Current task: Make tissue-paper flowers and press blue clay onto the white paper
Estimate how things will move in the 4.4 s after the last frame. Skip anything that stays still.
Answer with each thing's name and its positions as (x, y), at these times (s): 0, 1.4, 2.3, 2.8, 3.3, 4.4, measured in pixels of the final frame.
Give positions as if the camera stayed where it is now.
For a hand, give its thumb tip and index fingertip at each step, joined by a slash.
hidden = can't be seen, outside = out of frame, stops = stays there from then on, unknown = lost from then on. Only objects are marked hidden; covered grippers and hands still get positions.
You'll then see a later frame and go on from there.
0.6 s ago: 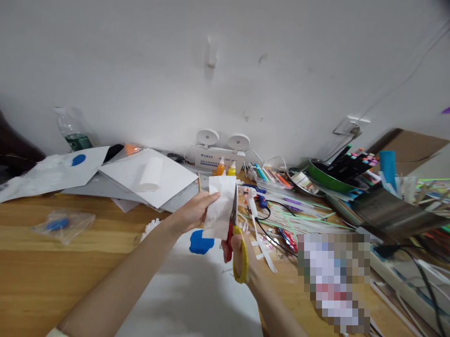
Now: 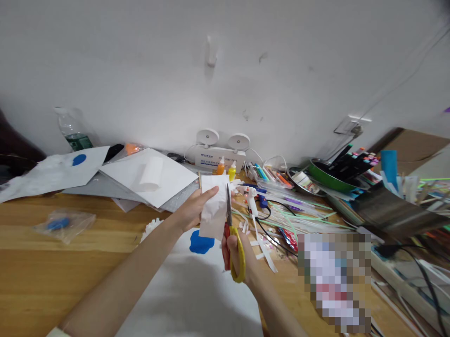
red and yellow scissors: (231, 232) (234, 229) (236, 227) (237, 224) (238, 225) (248, 221)
folded white tissue strip: (214, 206) (214, 209) (216, 211) (218, 210) (219, 214) (214, 215)
left hand: (220, 188)/(231, 189) (225, 195)/(238, 198) (227, 200)/(231, 203) (226, 200)/(230, 206) (230, 204)/(230, 209) (222, 201)/(229, 205)
right hand: (231, 236)/(222, 247) (232, 233)/(225, 246) (239, 231)/(230, 244) (236, 224)/(232, 239) (243, 224)/(234, 242) (266, 211)/(242, 234)

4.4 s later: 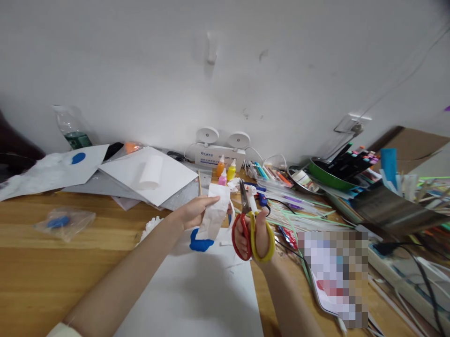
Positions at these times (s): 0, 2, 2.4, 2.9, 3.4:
red and yellow scissors: (248, 219) hidden (187, 335) stops
folded white tissue strip: (214, 212) outside stops
white tissue roll: (151, 171) (144, 157) (171, 234) (194, 309) (189, 316)
left hand: (222, 199)/(229, 203) (151, 165)/(142, 154) (174, 237)/(188, 218) (196, 301)/(190, 243) (197, 265)/(211, 253)

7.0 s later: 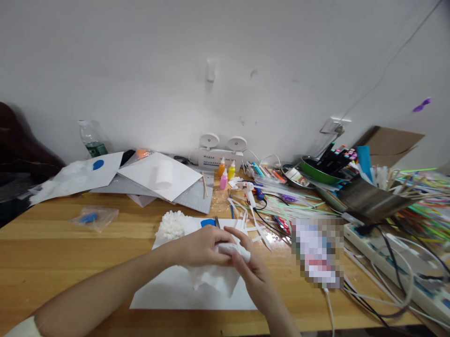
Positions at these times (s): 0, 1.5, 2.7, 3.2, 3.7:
loose white tissue sheet: (225, 265) (235, 258) (222, 251) (223, 256) (230, 261)
left hand: (235, 261)/(238, 261) (222, 250)/(231, 261) (206, 231)/(211, 231) (207, 235)/(211, 238) (196, 238)/(205, 240)
right hand: (234, 252)/(228, 230) (250, 236)/(233, 236) (239, 252)/(229, 244) (242, 246)/(243, 241) (257, 251)/(252, 252)

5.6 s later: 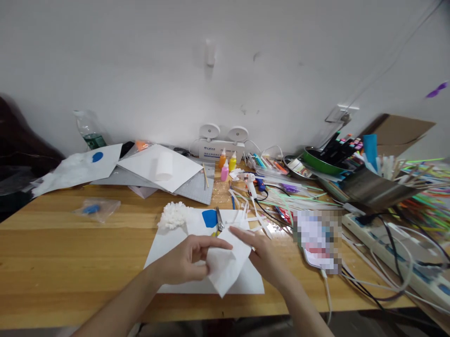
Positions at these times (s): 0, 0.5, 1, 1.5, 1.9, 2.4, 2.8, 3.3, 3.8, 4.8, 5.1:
loose white tissue sheet: (229, 259) (232, 234) (240, 237) (237, 247) (236, 257) (238, 257) (230, 242) (233, 246) (239, 233) (242, 245) (237, 250)
right hand: (245, 247)/(227, 230) (230, 254)/(224, 250) (245, 236)/(237, 213) (242, 234)/(230, 224) (246, 226)/(233, 230) (245, 228)/(247, 247) (239, 245)/(222, 250) (236, 247)/(232, 219) (247, 231)/(233, 217) (236, 242)/(226, 249) (237, 247)/(224, 247)

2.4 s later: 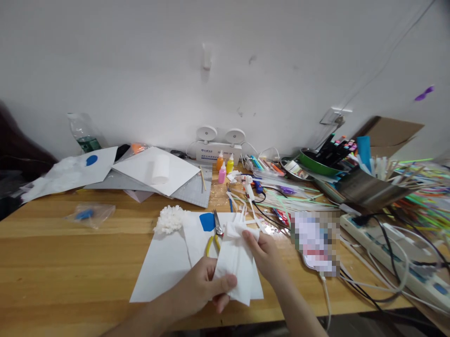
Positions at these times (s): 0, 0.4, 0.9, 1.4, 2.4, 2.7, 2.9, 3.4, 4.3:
red and yellow scissors: (217, 234) (217, 234) (217, 234) (217, 234) (217, 234) (217, 234) (217, 234) (217, 234) (235, 228)
loose white tissue sheet: (236, 262) (228, 247) (231, 251) (237, 237) (240, 250) (235, 256) (237, 257) (254, 253) (246, 248)
left hand: (239, 274)/(232, 296) (228, 227)/(217, 250) (237, 227)/(225, 245) (238, 244)/(238, 247) (236, 261)/(246, 244) (237, 262)/(236, 257) (236, 265)/(233, 256) (212, 250)/(210, 246) (226, 246)/(227, 247)
right hand: (243, 232)/(245, 251) (237, 250)/(220, 255) (234, 252)/(230, 223) (244, 235)/(230, 221) (234, 247)/(223, 254) (235, 252)/(222, 252) (236, 254)/(223, 258) (240, 247)/(247, 266) (237, 250)/(238, 236)

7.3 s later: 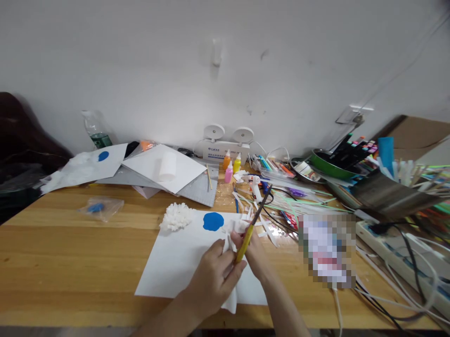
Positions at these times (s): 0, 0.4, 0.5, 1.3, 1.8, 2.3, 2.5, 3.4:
red and yellow scissors: (250, 230) (250, 234) (250, 236) (238, 224) (246, 230) (249, 231) (249, 230) (244, 224)
folded white tissue strip: (229, 271) (229, 292) (228, 293) (219, 247) (225, 254) (225, 252) (226, 251) (218, 168)
loose white tissue sheet: (239, 227) (240, 226) (238, 224) (243, 234) (235, 228) (238, 226) (238, 226) (223, 232)
left hand: (241, 264)/(241, 271) (242, 267)/(234, 288) (240, 267)/(233, 287) (232, 259)/(230, 275) (238, 272)/(235, 288) (238, 268)/(235, 282) (239, 266)/(236, 281) (220, 173)/(215, 156)
right hand: (230, 232)/(236, 232) (233, 239)/(237, 228) (232, 241)/(237, 235) (228, 237)/(231, 225) (227, 237)/(231, 226) (230, 239)/(234, 222) (230, 239)/(232, 223) (228, 228)/(224, 230)

